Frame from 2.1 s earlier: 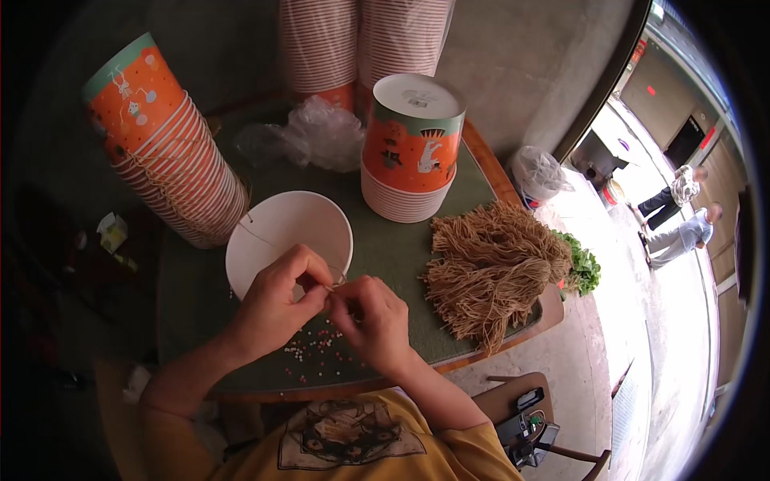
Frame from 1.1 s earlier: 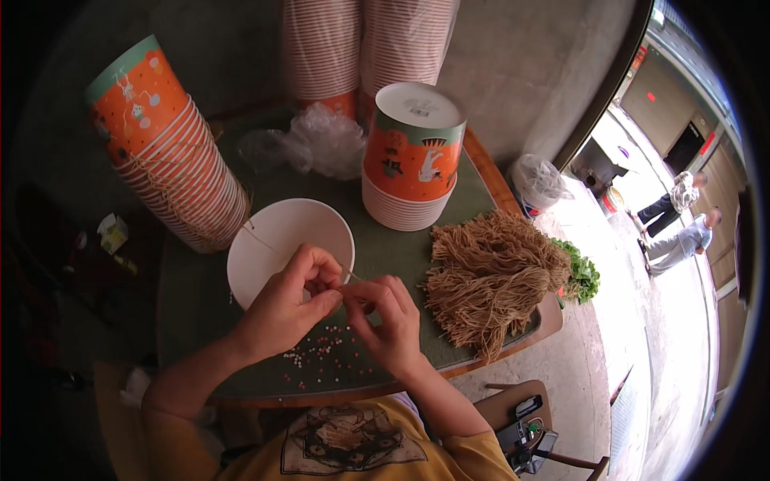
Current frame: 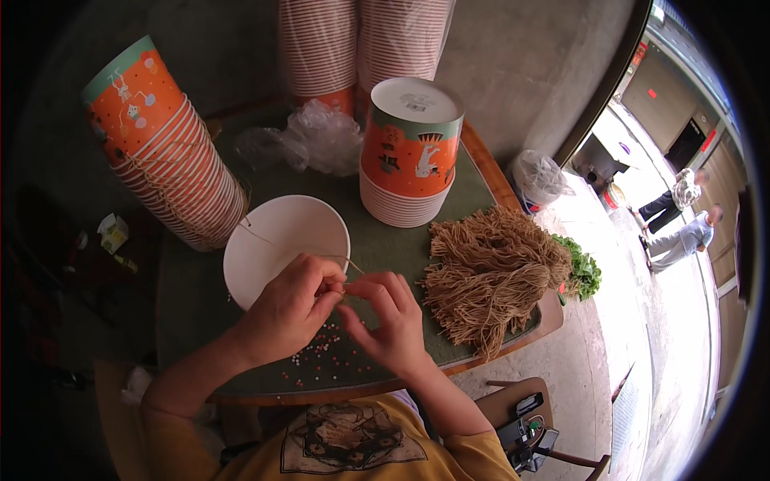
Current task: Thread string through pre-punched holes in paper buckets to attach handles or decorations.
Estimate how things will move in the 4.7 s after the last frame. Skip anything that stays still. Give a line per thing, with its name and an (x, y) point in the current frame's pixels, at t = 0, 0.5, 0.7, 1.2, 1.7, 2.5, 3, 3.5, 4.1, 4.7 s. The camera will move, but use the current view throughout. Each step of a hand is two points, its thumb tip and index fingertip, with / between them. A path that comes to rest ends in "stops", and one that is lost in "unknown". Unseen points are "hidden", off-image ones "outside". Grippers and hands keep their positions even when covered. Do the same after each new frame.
orange paper bucket: (286, 244) (286, 244) (286, 244) (286, 244) (286, 244) (286, 244) (279, 261) (302, 249) (310, 244) (297, 244)
piece of twine: (267, 240) (269, 238) (267, 236) (271, 238) (327, 286) (332, 282) (307, 273) (319, 312) (322, 275) (348, 215)
left hand: (335, 297)/(334, 280) (329, 299)/(342, 272) (329, 299)/(337, 274) (324, 283)/(322, 282) (320, 276)/(319, 280) (319, 278)/(319, 272) (308, 323)/(320, 317) (289, 300)/(300, 298) (287, 292)/(296, 294) (251, 268)/(253, 254)
right hand: (351, 305)/(353, 291) (348, 299)/(351, 294) (345, 299)/(347, 293) (340, 305)/(343, 300) (338, 311)/(339, 309) (329, 307)/(336, 299) (329, 352)/(325, 343) (321, 368)/(310, 359) (315, 357)/(300, 347) (355, 250)/(357, 238)

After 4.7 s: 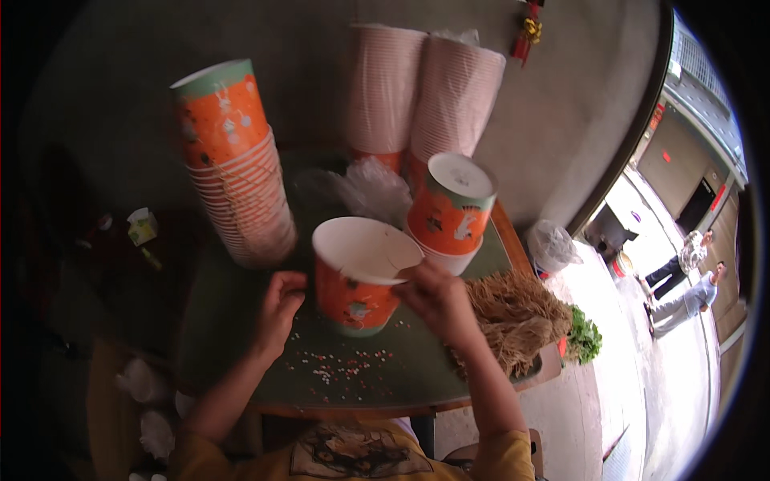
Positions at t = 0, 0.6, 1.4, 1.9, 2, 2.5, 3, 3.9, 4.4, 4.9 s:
orange paper bucket: (362, 277) (243, 45) (217, 57) (217, 89) (218, 94) (218, 104) stops
orange paper bucket: (452, 206) (452, 206) (452, 206) (452, 206) (452, 206) (452, 206) (452, 206) (452, 197) (498, 220) (375, 269)
piece of twine: (393, 262) (324, 226) (201, 160) (201, 160) (201, 160) (201, 160) hidden hidden hidden hidden
left hand: (299, 293)/(302, 281) (221, 135)/(134, 43) (199, 72)/(165, 51) unknown
right hand: (400, 289)/(404, 280) (345, 50)/(355, 74) (260, 70)/(267, 61) (255, 105)/(265, 93) (257, 110)/(266, 97) (255, 128)/(267, 112) (344, 229)/(344, 198) (467, 174)/(467, 163) (576, 245)/(571, 244) (509, 306)/(514, 302)

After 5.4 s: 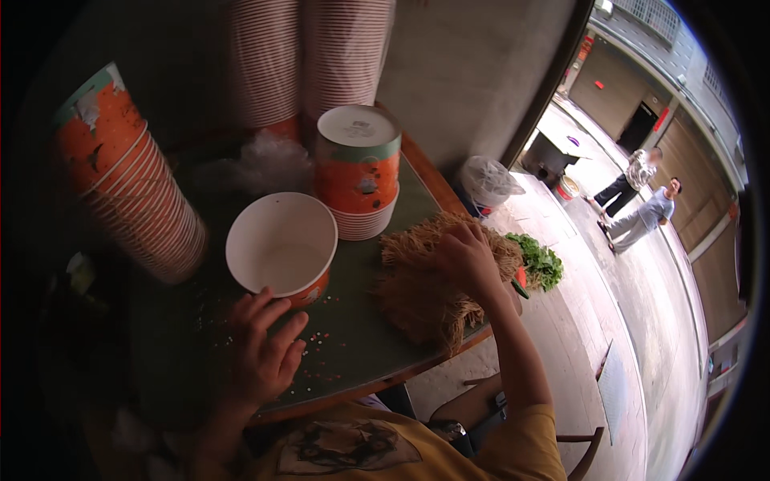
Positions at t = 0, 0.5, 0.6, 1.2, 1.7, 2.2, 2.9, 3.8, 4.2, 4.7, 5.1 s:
orange paper bucket: (283, 249) (281, 250) (281, 250) (281, 250) (280, 250) (274, 243) (280, 241) (271, 239) (274, 237) (265, 245) (266, 245)
piece of twine: hidden (396, 310) (322, 360) (295, 348) (325, 307) (297, 308) (311, 292) (296, 285) (303, 277) (314, 281) (309, 266)
left hand: (299, 343)/(303, 319) (309, 371)/(316, 361) (296, 371)/(303, 372) (279, 345)/(269, 336) (292, 293)/(292, 284) (281, 285)/(288, 274) (302, 298)/(307, 287) (288, 279)/(297, 262) (294, 274)/(301, 264) (307, 274)/(301, 270) (290, 261)/(287, 254)
right hand: (441, 256)/(444, 249) (337, 362)/(329, 350) (344, 362)/(337, 350) (312, 360)/(306, 345) (331, 314)/(330, 307) (308, 316)/(307, 311) (309, 296)/(311, 303) (305, 283)/(311, 272) (313, 285)/(317, 276) (321, 285)/(322, 279) (332, 266)/(333, 257)

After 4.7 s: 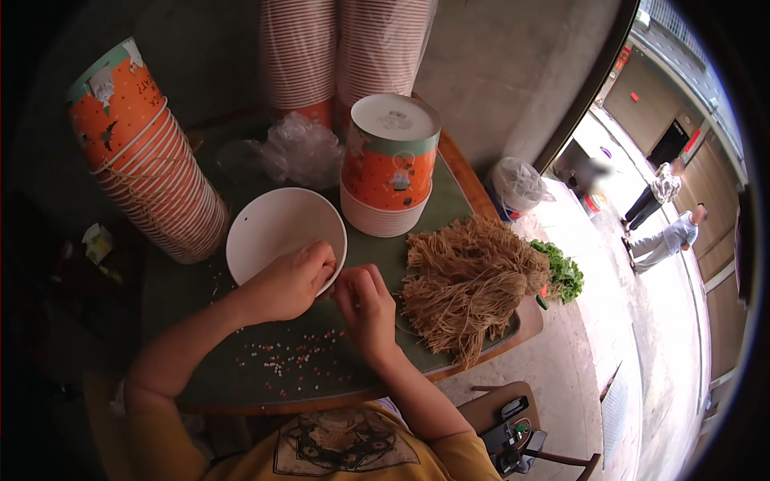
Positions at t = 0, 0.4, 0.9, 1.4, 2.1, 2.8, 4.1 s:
piece of twine: (336, 279) (332, 264) (331, 256) (343, 284) (343, 256) (354, 263) (347, 279)
left hand: (328, 272)/(322, 266) (312, 257)/(309, 249) (336, 272)/(335, 241) (331, 257)/(334, 256) (342, 266)/(347, 268) (352, 271)/(351, 283) (337, 274)/(350, 252)
right hand: (342, 284)/(344, 278) (356, 266)/(359, 256) (338, 258)/(335, 267) (361, 292)/(361, 291) (347, 242)/(346, 249) (361, 267)/(366, 262) (352, 282)/(361, 271)

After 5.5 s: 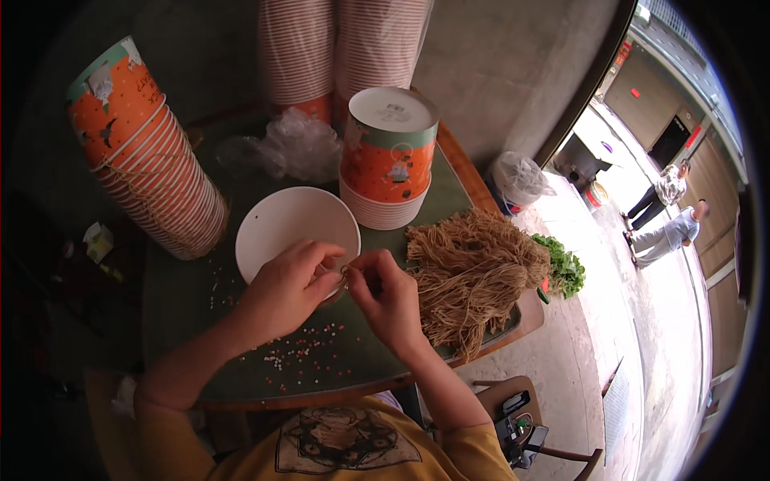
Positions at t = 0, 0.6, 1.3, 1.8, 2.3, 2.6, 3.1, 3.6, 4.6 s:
left hand: (335, 275)/(337, 254) (342, 274)/(341, 266) (334, 270)/(339, 260) (335, 277)/(341, 267) (337, 269)/(339, 255) (340, 267)/(341, 243) (342, 265)/(339, 243) (345, 264)/(342, 247) (340, 276)/(348, 259)

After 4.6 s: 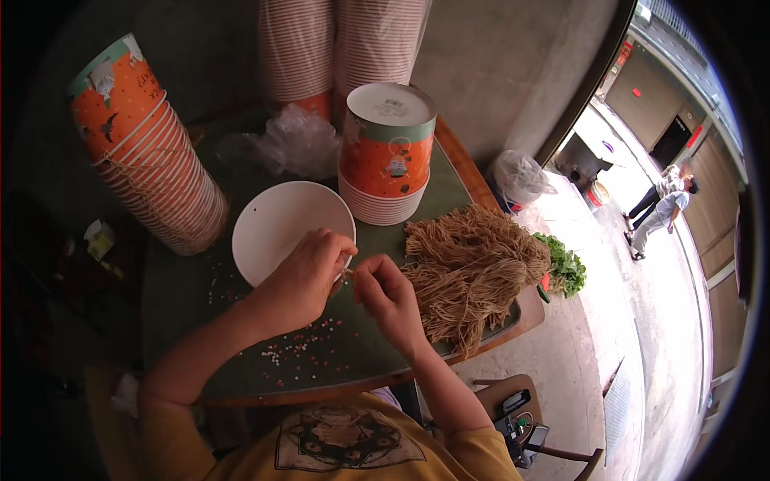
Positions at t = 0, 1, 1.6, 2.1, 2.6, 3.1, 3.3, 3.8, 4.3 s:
orange paper bucket: (291, 230) (291, 230) (291, 230) (291, 230) (291, 230) (289, 239) (302, 219) (296, 219) (293, 211)
piece of twine: (346, 273) (342, 274) (346, 281) (343, 277) (330, 308) (317, 328) (298, 329) (279, 322) hidden
left hand: (338, 270)/(347, 252) (339, 268)/(344, 260) (333, 275)/(344, 263) (332, 277)/(339, 266) (298, 290)/(298, 283) (314, 298)/(324, 302) (294, 274)/(304, 282) (268, 263)/(282, 272) (321, 260)/(301, 229)
right hand: (361, 270)/(360, 277) (343, 283)/(356, 272) (358, 296)/(362, 291) (345, 291)/(347, 287) (328, 333)/(329, 326) (320, 365)/(320, 359) (312, 371)/(308, 366) (297, 363)/(295, 357) (404, 362)/(384, 373)

